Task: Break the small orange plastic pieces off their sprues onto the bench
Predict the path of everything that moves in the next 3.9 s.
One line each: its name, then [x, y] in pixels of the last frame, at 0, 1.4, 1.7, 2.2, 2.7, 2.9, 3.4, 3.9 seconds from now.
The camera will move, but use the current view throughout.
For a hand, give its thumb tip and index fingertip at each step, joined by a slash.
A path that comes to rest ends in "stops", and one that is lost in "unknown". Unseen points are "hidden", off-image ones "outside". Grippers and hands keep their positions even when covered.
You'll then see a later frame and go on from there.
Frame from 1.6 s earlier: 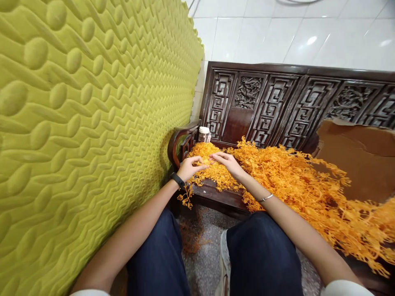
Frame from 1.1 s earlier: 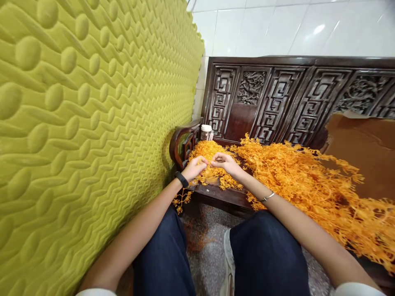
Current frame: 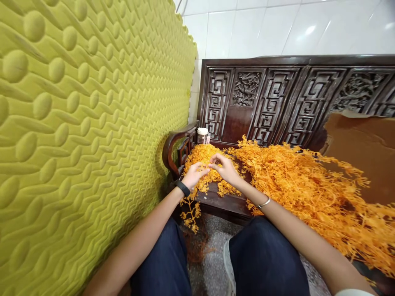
orange plastic branched sprig: [191, 206] [188, 199] [190, 201] [187, 199] [193, 200] [194, 200] [193, 196] [197, 172]
left hand: [213, 170]/[208, 168] [210, 186]/[216, 176] [208, 169]/[209, 165] [203, 164]/[203, 160] [205, 164]/[206, 159] [207, 167]/[207, 162] [205, 164]/[205, 162] [201, 156]/[202, 153]
right hand: [208, 164]/[210, 163] [221, 154]/[221, 155] [216, 153]/[214, 154] [213, 162]/[215, 152] [209, 162]/[207, 163] [209, 168]/[211, 166] [212, 162]/[211, 158] [217, 156]/[215, 150]

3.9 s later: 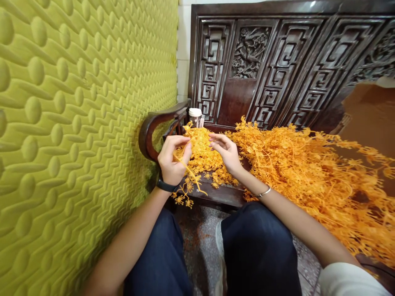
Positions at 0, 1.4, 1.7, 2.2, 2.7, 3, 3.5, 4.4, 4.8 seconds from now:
orange plastic branched sprig: [185, 169] [157, 146] [156, 152] [158, 153] [212, 232] [200, 243] [194, 246] [206, 242] [215, 228]
left hand: [190, 147]/[191, 142] [148, 136]/[145, 134] [147, 137]/[144, 136] [148, 142]/[148, 141] [227, 213]/[227, 217] [216, 244]/[217, 248] [199, 254]/[210, 255] [238, 222]/[238, 210] [237, 175]/[227, 164]
right hand: [212, 144]/[209, 137] [198, 160]/[192, 153] [205, 151]/[200, 148] [196, 163]/[191, 162] [206, 153]/[202, 154] [231, 160]/[225, 159] [236, 201]/[233, 193] [236, 185]/[229, 182] [228, 161]/[229, 166]

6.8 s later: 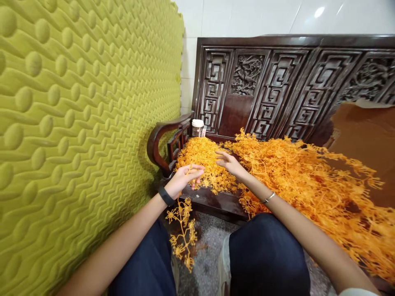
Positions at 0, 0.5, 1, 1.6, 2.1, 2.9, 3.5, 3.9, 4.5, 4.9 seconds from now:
orange plastic branched sprig: [183, 222] [183, 220] [189, 219] [196, 205] [201, 208] [176, 215] stops
left hand: [206, 172]/[206, 171] [207, 171]/[204, 168] [214, 170]/[209, 169] [217, 161]/[212, 154] [227, 165]/[223, 162] [213, 179]/[210, 174] [213, 180]/[209, 178] [213, 183]/[210, 179] [218, 184]/[215, 180] [216, 182]/[211, 175]
right hand: [216, 163]/[213, 153] [213, 163]/[210, 155] [217, 165]/[215, 151] [225, 150]/[216, 146] [227, 163]/[225, 159] [212, 170]/[212, 171] [209, 172]/[210, 173] [212, 175]/[213, 177] [217, 176]/[217, 177] [217, 183]/[215, 178]

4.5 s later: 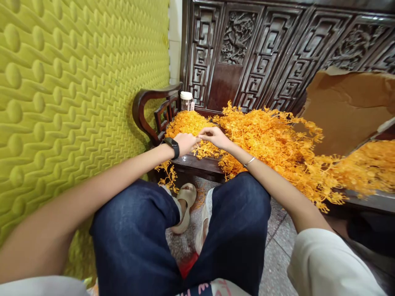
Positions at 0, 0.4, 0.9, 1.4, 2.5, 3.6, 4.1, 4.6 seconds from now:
orange plastic branched sprig: [168, 171] [166, 170] [167, 172] [159, 171] [174, 163] [172, 155] [175, 161] [176, 159]
left hand: [199, 145]/[198, 143] [197, 142]/[194, 139] [197, 138]/[195, 136] [187, 140]/[186, 145] [186, 129]/[188, 125] [181, 119]/[175, 130] [187, 127]/[183, 137] [178, 124]/[177, 133]
right hand: [198, 138]/[199, 139] [197, 142]/[197, 140] [195, 135]/[200, 134] [220, 120]/[219, 121] [187, 116]/[184, 120] [187, 117]/[190, 122] [193, 125]/[194, 124] [182, 133]/[185, 135]

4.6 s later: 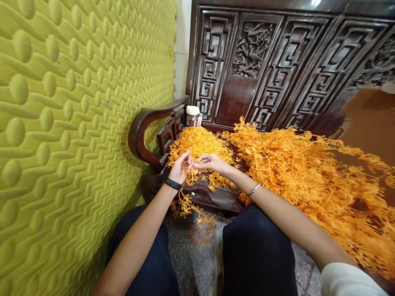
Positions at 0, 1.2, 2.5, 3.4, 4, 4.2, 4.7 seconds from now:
orange plastic branched sprig: [186, 202] [191, 201] [191, 199] [196, 202] [196, 202] [196, 203] [200, 203]
left hand: [189, 151]/[188, 164] [184, 152]/[193, 159] [175, 150]/[186, 155] [203, 168]/[199, 169] [206, 170]/[197, 172] [207, 174]/[197, 174] [205, 167]/[200, 168]
right hand: [194, 165]/[198, 165] [203, 153]/[202, 149] [195, 165]/[197, 163] [198, 165]/[197, 160] [199, 167]/[198, 164] [198, 170]/[197, 167] [201, 161]/[203, 160]

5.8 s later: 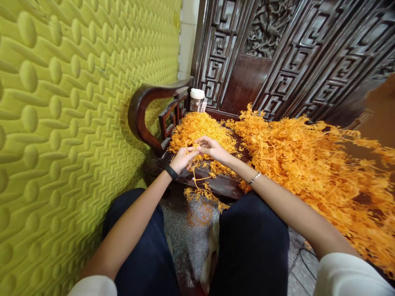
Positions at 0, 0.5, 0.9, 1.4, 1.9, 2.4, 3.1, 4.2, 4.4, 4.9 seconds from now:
orange plastic branched sprig: [198, 186] [198, 186] [198, 184] [196, 185] [185, 187] [186, 184] [185, 183] [189, 152] [219, 124] [236, 122]
left hand: [204, 151]/[203, 156] [205, 154]/[205, 159] [203, 153]/[207, 153] [203, 157]/[209, 154] [199, 148]/[210, 150] [186, 137]/[206, 144] [162, 130]/[196, 133] [170, 129]/[191, 134] [169, 130]/[187, 134] [173, 134]/[177, 134]
right hand: [197, 148]/[197, 144] [199, 149]/[201, 148] [200, 147]/[203, 145] [202, 143]/[205, 144] [210, 134]/[215, 131] [216, 130]/[215, 130] [200, 146]/[197, 150] [208, 130]/[201, 131] [221, 123]/[214, 121] [224, 121]/[218, 116]

